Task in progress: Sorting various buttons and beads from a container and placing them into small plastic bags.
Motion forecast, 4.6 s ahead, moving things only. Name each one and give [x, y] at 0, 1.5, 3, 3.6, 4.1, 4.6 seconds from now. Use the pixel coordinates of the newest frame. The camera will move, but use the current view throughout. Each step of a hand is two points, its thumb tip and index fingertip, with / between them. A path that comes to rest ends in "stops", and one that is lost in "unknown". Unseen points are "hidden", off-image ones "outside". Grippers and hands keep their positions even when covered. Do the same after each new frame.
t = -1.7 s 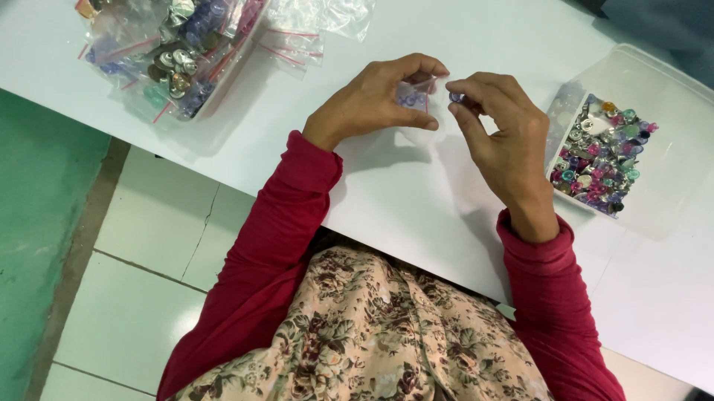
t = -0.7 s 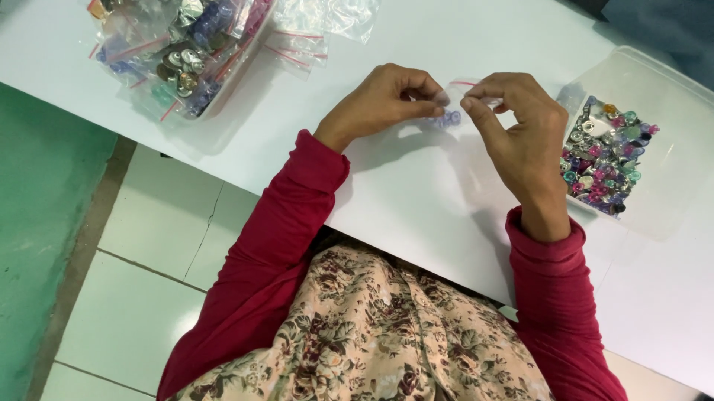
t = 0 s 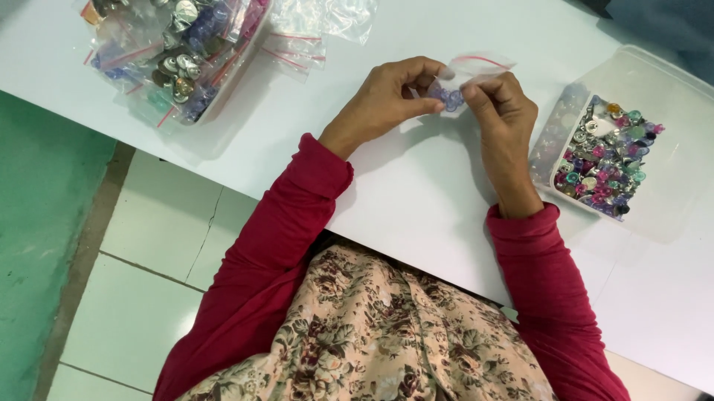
small zip bag of purple buttons: [463, 84] [467, 81] [468, 83] [468, 93] [465, 93] [478, 89]
left hand: [442, 108]/[452, 78] [454, 98]/[452, 97] [453, 99]/[446, 104] [455, 108]/[447, 115] [455, 104]/[444, 112] [459, 102]/[447, 110]
right hand: [468, 87]/[466, 93] [461, 97]/[461, 103] [458, 100]/[460, 106] [462, 97]/[463, 96] [469, 93]/[470, 90] [481, 85]/[480, 85]

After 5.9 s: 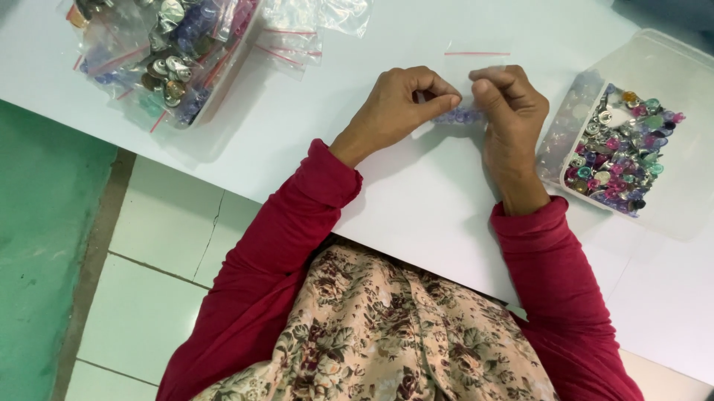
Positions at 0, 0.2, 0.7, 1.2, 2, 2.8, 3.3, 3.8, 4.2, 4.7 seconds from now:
small zip bag of purple buttons: [470, 85] [472, 87] [470, 78] [467, 86] [462, 92] [462, 90] [464, 95] [466, 105] [467, 95] [434, 93]
left hand: [458, 100]/[457, 106] [456, 103]/[452, 110] [454, 84]/[454, 90] [456, 90]/[453, 99] [451, 77]/[453, 74] [447, 68]/[444, 66] [447, 75]/[445, 77] [461, 96]/[460, 97] [450, 87]/[445, 90] [415, 62]/[415, 63]
right hand: [477, 82]/[475, 79] [483, 80]/[479, 82] [487, 78]/[485, 90] [487, 79]/[488, 81] [478, 84]/[479, 84] [496, 75]/[498, 76] [496, 78]/[500, 81] [476, 87]/[477, 84] [455, 99]/[458, 89] [432, 107]/[430, 117]

